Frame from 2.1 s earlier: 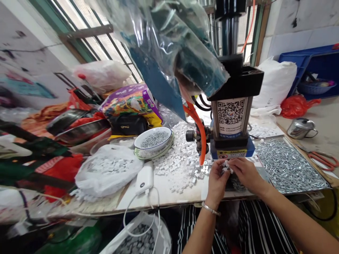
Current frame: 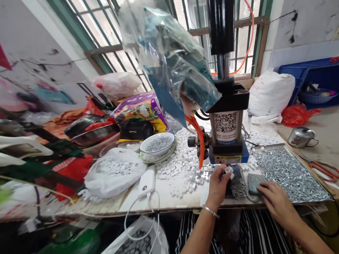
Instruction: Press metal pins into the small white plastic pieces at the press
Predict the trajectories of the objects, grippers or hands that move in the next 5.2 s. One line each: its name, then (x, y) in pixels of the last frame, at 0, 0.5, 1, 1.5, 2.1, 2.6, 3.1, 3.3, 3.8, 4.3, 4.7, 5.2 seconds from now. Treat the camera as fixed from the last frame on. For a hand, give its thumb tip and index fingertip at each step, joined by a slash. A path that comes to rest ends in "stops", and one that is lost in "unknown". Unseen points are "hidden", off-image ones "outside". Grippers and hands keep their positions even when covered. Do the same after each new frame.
white plastic cross assembly: (229, 171) (228, 171) (216, 169) hidden hidden hidden hidden hidden hidden hidden hidden hidden
left hand: (231, 173)/(230, 172) (230, 175)/(226, 170) (210, 164)/(214, 167) outside (193, 195)/(196, 193) (221, 175)/(221, 175) (223, 180)/(223, 176) (230, 193)/(232, 192) (237, 189)/(241, 190) (250, 191)/(247, 181) (247, 186)/(247, 186) (238, 192)/(234, 180)
right hand: (264, 196)/(256, 189) (268, 196)/(259, 189) (277, 184)/(273, 181) (281, 190)/(277, 185) (279, 188)/(276, 184) (276, 184)/(273, 180) (273, 181)/(273, 180) (275, 181)/(275, 182) (276, 181)/(276, 182) (275, 181)/(274, 181) (275, 180)/(274, 181) (278, 181)/(275, 182)

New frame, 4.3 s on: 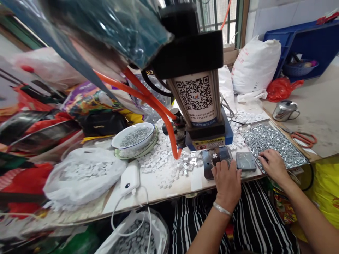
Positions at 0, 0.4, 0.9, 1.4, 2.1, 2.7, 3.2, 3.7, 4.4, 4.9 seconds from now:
left hand: (237, 170)/(234, 161) (234, 167)/(234, 166) (226, 174)/(221, 163) (224, 178)/(219, 165) (221, 185)/(217, 171) (219, 183)/(217, 174) (227, 186)/(218, 178) (219, 184)/(217, 181) (217, 181)/(217, 172) (220, 179)/(222, 176)
right hand: (259, 156)/(259, 157) (259, 156)/(258, 157) (262, 156)/(260, 158) (228, 160)/(222, 158) (236, 173)/(228, 165) (240, 177)/(231, 171) (237, 182)/(232, 179) (238, 179)/(234, 179) (266, 168)/(260, 164) (268, 161)/(268, 162)

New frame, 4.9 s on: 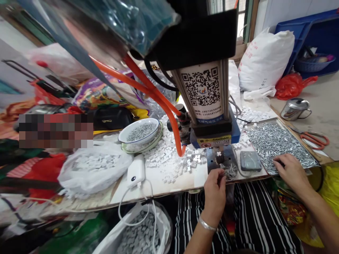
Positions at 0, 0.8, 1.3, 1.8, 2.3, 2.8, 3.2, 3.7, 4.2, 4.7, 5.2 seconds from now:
small white square plastic cap: hidden hidden hidden hidden hidden hidden hidden (216, 176) (219, 173) (222, 154) (219, 153)
small metal pin: hidden hidden (278, 153) (233, 176) (227, 179) (230, 182) (230, 179) (218, 175) hidden hidden hidden
left hand: (223, 177)/(226, 174) (224, 174)/(227, 174) (224, 175)/(226, 176) (233, 179)/(233, 183) (231, 182)/(230, 182) (208, 170)/(212, 169) (202, 165)/(204, 163) (219, 179)/(216, 177) (221, 175)/(220, 174) (220, 156)/(219, 153) (222, 156)/(221, 154)
right hand: (274, 161)/(273, 162) (276, 159)/(276, 162) (276, 155)/(276, 158) (233, 173)/(231, 171) (230, 180)/(226, 180) (233, 183)/(232, 183) (233, 179)/(231, 181) (219, 173)/(218, 178) (225, 178)/(216, 175) (224, 155)/(224, 153) (222, 152)/(220, 152)

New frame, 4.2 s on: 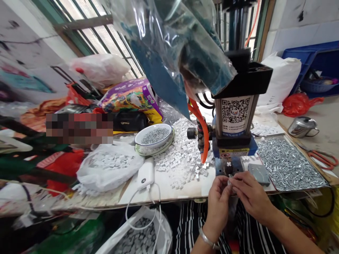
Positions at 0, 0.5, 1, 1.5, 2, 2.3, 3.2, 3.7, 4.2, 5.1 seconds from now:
small white square plastic cap: (230, 181) (232, 163) (229, 162) (228, 161) (229, 162) (232, 161) (224, 164) (218, 161) hidden hidden
small metal pin: hidden hidden hidden hidden hidden hidden hidden hidden (268, 170) (237, 180)
left hand: (233, 184)/(231, 183) (230, 166)/(230, 163) (232, 165)/(231, 163) (231, 166)/(230, 160) (233, 164)/(231, 162) (233, 163)/(232, 162) (225, 167)/(224, 166) (230, 169)/(228, 172) (235, 177)/(237, 179) (236, 180)/(234, 179)
right hand: (237, 187)/(227, 183) (235, 164)/(234, 163) (232, 162)/(230, 161) (232, 165)/(225, 164) (259, 179)/(254, 175) (260, 185)/(255, 178) (278, 171)/(277, 172) (282, 169)/(281, 170) (270, 171)/(269, 170) (238, 178)/(238, 182)

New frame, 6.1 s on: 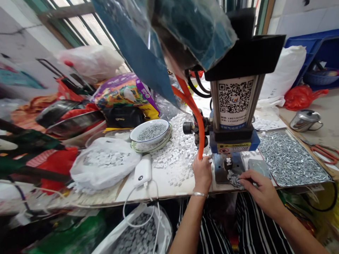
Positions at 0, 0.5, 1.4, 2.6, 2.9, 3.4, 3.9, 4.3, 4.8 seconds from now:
small white square plastic cap: hidden (229, 178) (231, 178) (229, 161) (228, 157) (229, 157) (232, 156) (225, 155) (224, 154)
small metal pin: (239, 179) (232, 178) hidden hidden hidden hidden hidden hidden hidden
left hand: (210, 164)/(213, 161) (236, 184)/(232, 175) (235, 179)/(234, 179) (232, 160)/(230, 158) (232, 161)/(230, 156) (232, 160)/(231, 159) (233, 160)/(232, 157) (231, 153)/(230, 158) (224, 156)/(222, 156)
right hand: (242, 180)/(239, 182) (236, 178)/(233, 182) (236, 182)/(229, 179) (231, 160)/(225, 161) (233, 160)/(225, 160) (257, 171)/(250, 168) (262, 179)/(257, 175) (279, 170)/(277, 165) (280, 168)/(278, 169)

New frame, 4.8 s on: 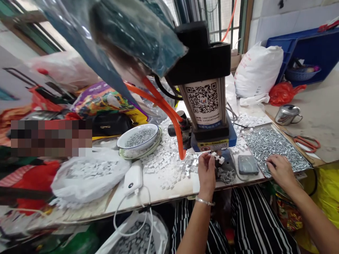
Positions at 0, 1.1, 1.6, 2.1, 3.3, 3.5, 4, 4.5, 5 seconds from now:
small metal pin: hidden hidden (251, 168) (231, 177) (232, 180) (232, 181) (224, 181) hidden hidden
left hand: (213, 156)/(211, 157) (228, 174)/(232, 178) (232, 180)/(231, 181) (232, 184)/(229, 183) (199, 163)/(201, 159) (201, 165)/(204, 163) (225, 187)/(223, 180) (224, 183)/(222, 181) (223, 181)/(224, 181)
right hand: (268, 163)/(267, 163) (269, 161)/(269, 163) (252, 165)/(251, 169) (232, 175)/(232, 179) (234, 183)/(233, 185) (234, 182)/(233, 185) (225, 181)/(224, 186) (229, 184)/(219, 181) (228, 184)/(220, 181)

